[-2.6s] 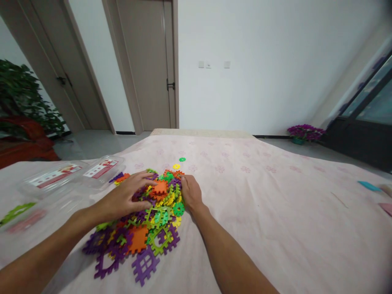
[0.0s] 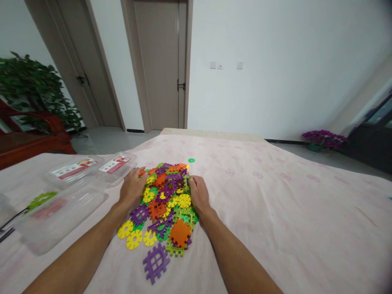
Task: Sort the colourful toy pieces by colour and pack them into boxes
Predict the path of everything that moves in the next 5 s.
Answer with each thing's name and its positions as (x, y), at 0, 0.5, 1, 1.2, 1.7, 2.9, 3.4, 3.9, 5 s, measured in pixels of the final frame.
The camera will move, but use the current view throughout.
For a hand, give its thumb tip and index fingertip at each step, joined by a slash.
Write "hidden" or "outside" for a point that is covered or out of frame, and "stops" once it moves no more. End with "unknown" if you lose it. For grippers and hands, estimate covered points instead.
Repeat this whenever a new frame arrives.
pile of colourful toy pieces: (161, 208) (162, 207) (162, 206) (162, 207) (162, 204) (163, 191) (164, 190) (161, 198) (156, 199)
right hand: (192, 178)/(187, 181) (192, 179)/(187, 182) (191, 179)/(187, 181) (191, 179)/(187, 181) (190, 179)/(186, 174) (189, 180)/(181, 180) (190, 158)/(189, 161) (167, 159)/(159, 167) (191, 177)/(188, 175)

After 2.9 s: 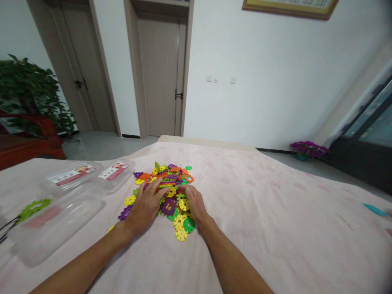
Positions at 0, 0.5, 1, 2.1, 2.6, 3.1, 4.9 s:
pile of colourful toy pieces: (162, 198) (163, 198) (161, 207) (157, 207) (157, 209) (160, 208) (156, 216)
left hand: (159, 200)/(168, 188) (152, 185)/(151, 179) (148, 179)/(152, 175) (174, 244)/(185, 207) (167, 220)/(165, 194) (169, 207)/(170, 187) (136, 188)/(132, 171)
right hand: (188, 188)/(180, 188) (188, 166)/(187, 168) (168, 167)/(159, 175) (190, 185)/(186, 182) (177, 194)/(177, 197) unknown

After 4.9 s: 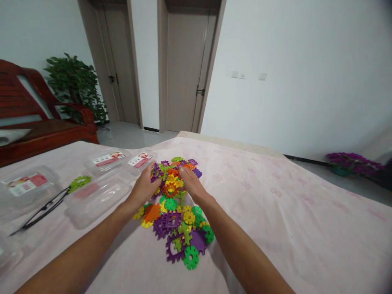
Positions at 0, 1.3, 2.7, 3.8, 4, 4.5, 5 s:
pile of colourful toy pieces: (175, 208) hidden (165, 208) (165, 201) stops
clear plastic box: (99, 199) (99, 199) (81, 200) (86, 195) stops
right hand: (180, 168)/(176, 168) (214, 190)/(208, 188) (213, 194)/(208, 191) stops

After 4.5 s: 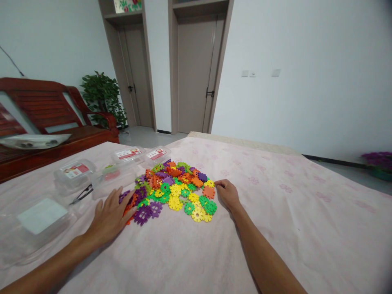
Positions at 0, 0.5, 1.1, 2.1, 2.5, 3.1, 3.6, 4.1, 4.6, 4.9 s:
pile of colourful toy pieces: (173, 191) (175, 190) (179, 192) (181, 192) (188, 194) (190, 189) (188, 186) (186, 189) (187, 193) (185, 195)
left hand: (134, 205)/(134, 191) (178, 200)/(176, 182) (163, 174)/(159, 169) (147, 215)/(147, 192) (184, 196)/(178, 175) (198, 226)/(207, 202) (198, 178)/(197, 169) (197, 154)/(196, 153) (199, 158)/(197, 167) (176, 158)/(178, 162)
right hand: (220, 186)/(215, 184) (220, 187)/(215, 185) (220, 187)/(214, 186) (220, 188)/(214, 186) (221, 188)/(214, 186) (220, 188)/(214, 186) (220, 188)/(215, 186) (213, 170)/(214, 166) (216, 167)/(204, 170) (218, 175)/(214, 174)

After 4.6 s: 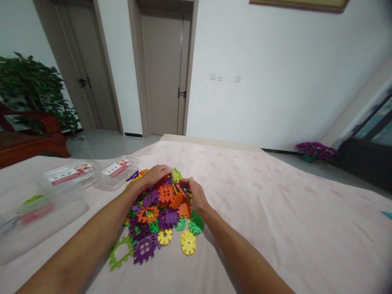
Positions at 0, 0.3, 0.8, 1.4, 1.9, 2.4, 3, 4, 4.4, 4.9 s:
pile of colourful toy pieces: (160, 212) (159, 214) (159, 217) (156, 215) (157, 217) (158, 215) (160, 220) (169, 220) stops
solid purple square toy piece: hidden hidden (190, 207) (190, 207) (194, 205) (195, 199) (206, 191) (216, 181) (237, 180) (239, 184)
left hand: (172, 168)/(171, 178) (143, 172)/(147, 176) (144, 174)/(154, 174) (145, 182)/(147, 184) (144, 183)/(146, 184) (149, 177)/(148, 169) (163, 175)/(165, 169) (137, 194)/(140, 189) (168, 178)/(172, 177) (158, 182)/(157, 178)
right hand: (192, 176)/(179, 181) (195, 185)/(190, 183) (199, 187)/(190, 187) (193, 214)/(190, 201) (195, 205)/(200, 200) (197, 199)/(201, 197) (208, 188)/(209, 191) (217, 183)/(220, 182) (238, 181)/(239, 180) (244, 185)/(243, 185)

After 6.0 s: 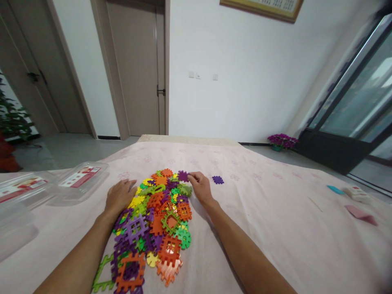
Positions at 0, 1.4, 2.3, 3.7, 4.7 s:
purple square toy piece: (183, 176) (218, 180) stops
orange lattice square toy piece: (184, 212) (184, 212) (184, 212) (210, 179) (244, 182)
right hand: (189, 176)/(187, 178) (177, 202)/(178, 198) (224, 177)/(224, 175) (211, 183)/(211, 182) (246, 183)/(242, 178)

